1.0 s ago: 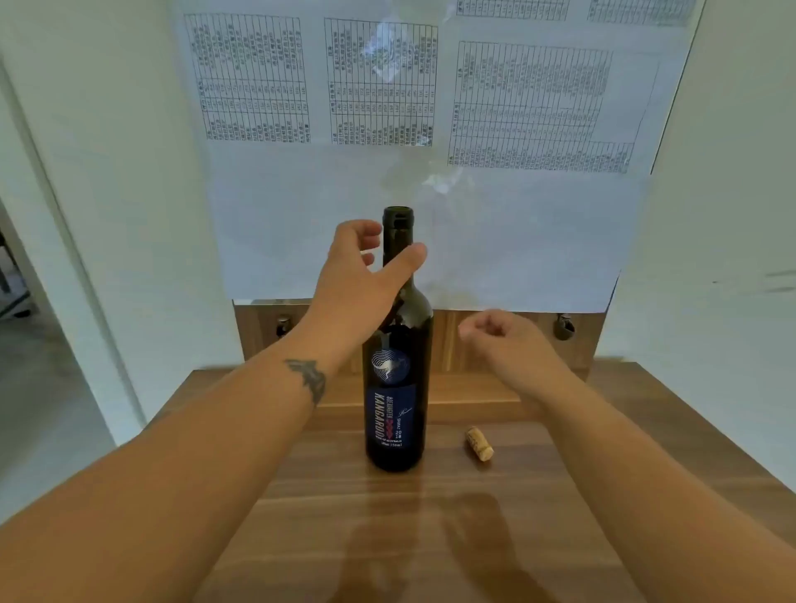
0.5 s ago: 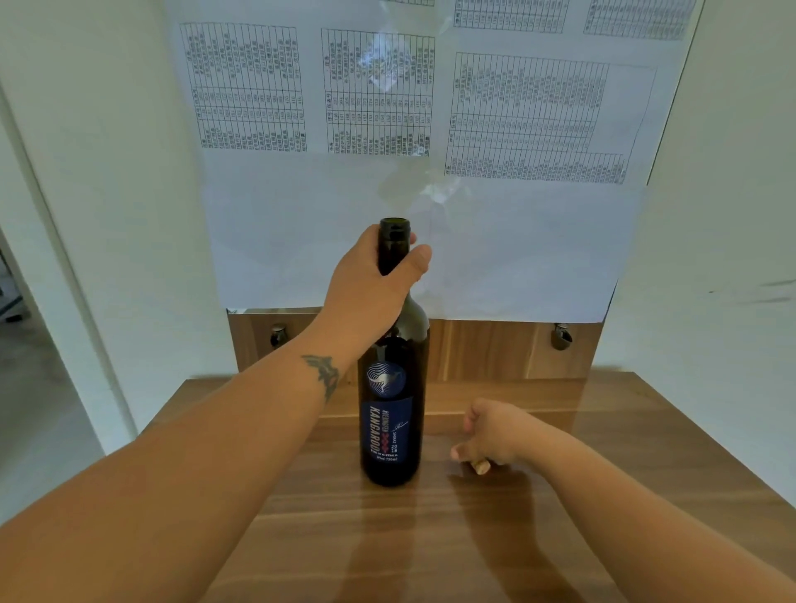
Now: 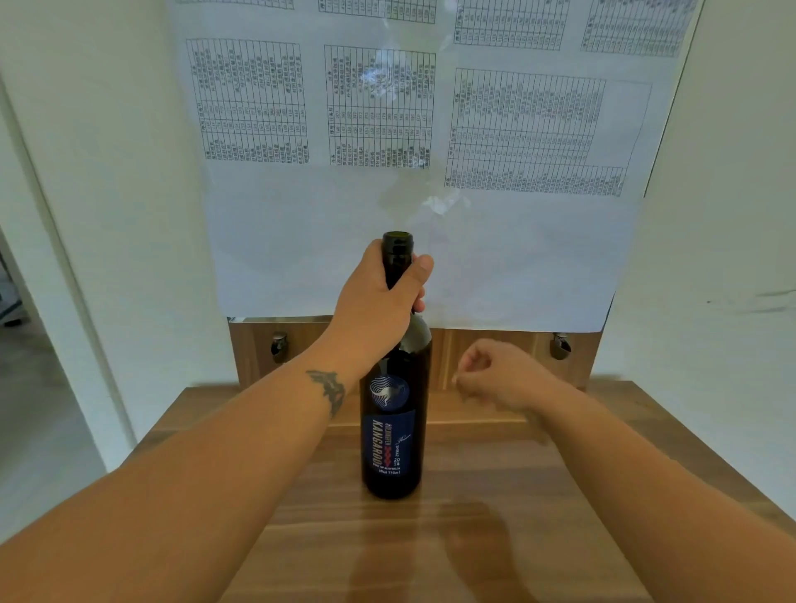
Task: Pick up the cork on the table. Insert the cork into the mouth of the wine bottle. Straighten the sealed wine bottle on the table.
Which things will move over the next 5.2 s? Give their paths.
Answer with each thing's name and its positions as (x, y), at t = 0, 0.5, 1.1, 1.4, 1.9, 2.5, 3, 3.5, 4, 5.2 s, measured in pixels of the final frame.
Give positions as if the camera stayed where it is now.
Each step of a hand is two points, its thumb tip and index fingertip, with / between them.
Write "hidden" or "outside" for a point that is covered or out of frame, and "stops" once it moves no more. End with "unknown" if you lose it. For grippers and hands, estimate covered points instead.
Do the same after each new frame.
wine cork: (465, 389) (455, 182) (410, 208) (404, 209) (403, 214) (401, 221) (400, 225) (405, 219) (394, 215) (394, 215)
dark wine bottle with blue label: (394, 383) (398, 387) (399, 386) (399, 386) (398, 385) (398, 384) (399, 385) (399, 384) (397, 385) (386, 354)
left hand: (425, 254)/(416, 260) (405, 227)/(420, 253) (383, 175)/(439, 250) (390, 170)/(439, 244) (412, 176)/(440, 234) (411, 181)/(441, 221) (412, 190)/(437, 226) (399, 186)/(436, 234) (417, 290)/(422, 307) (355, 346)/(375, 361)
right hand: (453, 381)/(458, 374) (454, 171)/(456, 158) (410, 208)/(409, 188) (403, 209)/(402, 191) (405, 214)/(399, 196) (403, 203)/(398, 196) (402, 211)/(398, 202) (403, 215)/(395, 199) (402, 308)/(400, 280) (413, 350)/(395, 364)

